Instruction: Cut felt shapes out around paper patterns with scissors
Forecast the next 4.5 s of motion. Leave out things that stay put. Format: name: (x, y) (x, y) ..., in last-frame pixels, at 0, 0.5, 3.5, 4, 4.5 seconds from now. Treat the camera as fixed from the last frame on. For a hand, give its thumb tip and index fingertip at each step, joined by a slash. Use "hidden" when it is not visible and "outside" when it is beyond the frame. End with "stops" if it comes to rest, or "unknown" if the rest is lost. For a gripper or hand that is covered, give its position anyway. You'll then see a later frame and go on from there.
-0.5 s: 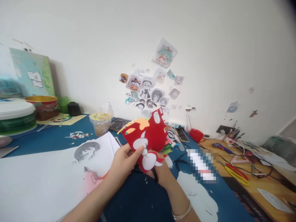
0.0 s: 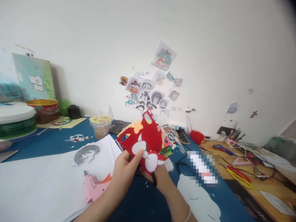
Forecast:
red felt sheet with white paper bow pattern: (145, 142) (148, 142) (153, 145) (152, 145) (149, 144)
black-handled scissors: (153, 177) (156, 180) (154, 185) (154, 186) (153, 181)
left hand: (145, 147)/(144, 148) (147, 150)/(146, 153) (150, 154)/(151, 155) (149, 153)/(151, 159) (149, 151)/(149, 151)
right hand: (138, 167)/(136, 152) (146, 163)/(142, 156) (147, 158)/(147, 150) (139, 154)/(139, 149) (138, 154)/(138, 150)

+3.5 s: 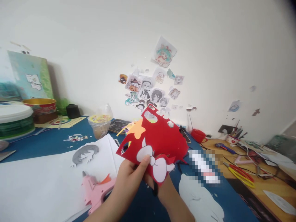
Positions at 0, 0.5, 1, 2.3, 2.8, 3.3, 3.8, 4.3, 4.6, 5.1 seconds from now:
red felt sheet with white paper bow pattern: (154, 144) (153, 144) (149, 144) (150, 143) (152, 144) (153, 146) (151, 147) (150, 150) (149, 155) (148, 153)
black-handled scissors: (155, 187) (155, 187) (154, 182) (159, 187) (158, 185) (159, 180) (158, 177) (156, 171) stops
left hand: (151, 154)/(152, 155) (150, 154)/(151, 160) (150, 151)/(150, 151) (147, 149)/(142, 146) (147, 147)/(142, 143) (149, 149)/(146, 146) (148, 150)/(145, 144) (147, 152)/(147, 147) (147, 155)/(148, 150) (148, 155)/(145, 152)
right hand: (148, 158)/(147, 150) (139, 154)/(139, 148) (138, 154)/(138, 150) (146, 156)/(142, 147) (141, 156)/(140, 154) (146, 162)/(146, 167) (148, 161)/(144, 165) (145, 169)/(139, 167) stops

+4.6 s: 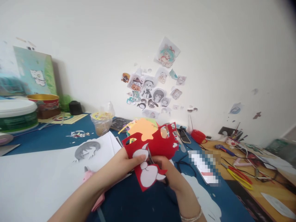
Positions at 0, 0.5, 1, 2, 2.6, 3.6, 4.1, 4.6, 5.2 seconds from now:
red felt sheet with white paper bow pattern: (150, 153) (149, 151) (151, 151) (151, 150) (149, 151) (152, 145) (152, 146) (152, 147) (150, 152)
left hand: (149, 153)/(149, 148) (149, 153)/(146, 150) (149, 154)/(147, 152) (148, 145)/(147, 145) (151, 146)/(147, 143) (159, 160)/(154, 155) (158, 160)/(154, 157) (148, 146)/(147, 148) (150, 149)/(148, 157)
right hand: (145, 169)/(139, 162) (145, 167)/(139, 163) (146, 163)/(139, 160) (146, 164)/(139, 157) (144, 167)/(138, 157) (148, 161)/(142, 154) (149, 159)/(142, 153) (144, 165)/(140, 153) (149, 164)/(141, 155)

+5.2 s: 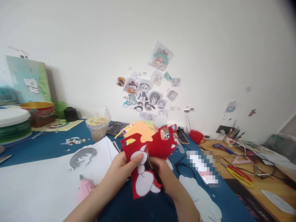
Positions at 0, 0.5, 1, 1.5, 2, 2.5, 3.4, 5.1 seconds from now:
red felt sheet with white paper bow pattern: (146, 155) (146, 156) (143, 162) (137, 168) (137, 171) (139, 168) (142, 168) (148, 163)
black-handled scissors: (152, 168) (152, 168) (153, 172) (153, 174) (153, 175) (153, 174) (156, 175) hidden
left hand: (145, 153)/(144, 161) (146, 152)/(144, 161) (146, 156)/(146, 162) (144, 160)/(144, 164) (144, 162)/(144, 167) (145, 159)/(145, 163) (150, 157)/(151, 158) (150, 155)/(150, 159)
right hand: (144, 168)/(137, 159) (144, 160)/(136, 157) (141, 180)/(140, 170) (142, 191)/(139, 173) (145, 195)/(146, 179) (138, 186)/(139, 173) (143, 174)/(139, 159) (139, 163)/(136, 156)

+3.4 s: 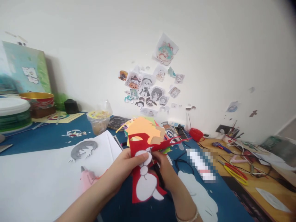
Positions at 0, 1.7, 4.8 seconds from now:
red felt sheet with white paper bow pattern: (144, 163) (150, 158) (148, 150)
black-handled scissors: (157, 170) hidden (149, 157)
left hand: (153, 152)/(153, 153) (152, 150)/(152, 154) (142, 150)/(143, 150)
right hand: (145, 169)/(141, 154) (141, 157)/(137, 151) (136, 152)/(135, 151)

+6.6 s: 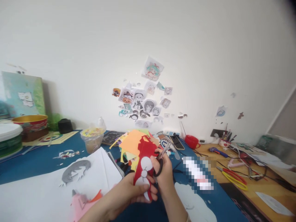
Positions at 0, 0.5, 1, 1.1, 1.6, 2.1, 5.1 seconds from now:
red felt sheet with white paper bow pattern: (146, 165) (145, 165) (145, 162) (145, 161) (143, 158) (141, 159) hidden
black-handled scissors: (160, 162) (160, 163) (162, 161) (162, 161) (161, 163) (156, 167) (141, 184)
left hand: (152, 184)/(153, 182) (153, 184)/(150, 185) (148, 176)/(147, 177) (146, 171)/(145, 173) (142, 163)/(135, 180) (148, 173)/(143, 169) unknown
right hand: (151, 155)/(154, 152) (152, 155)/(154, 153) (154, 153)/(156, 149) (154, 153)/(156, 149) (152, 156)/(154, 149) (149, 159)/(150, 156) (126, 194)/(129, 180)

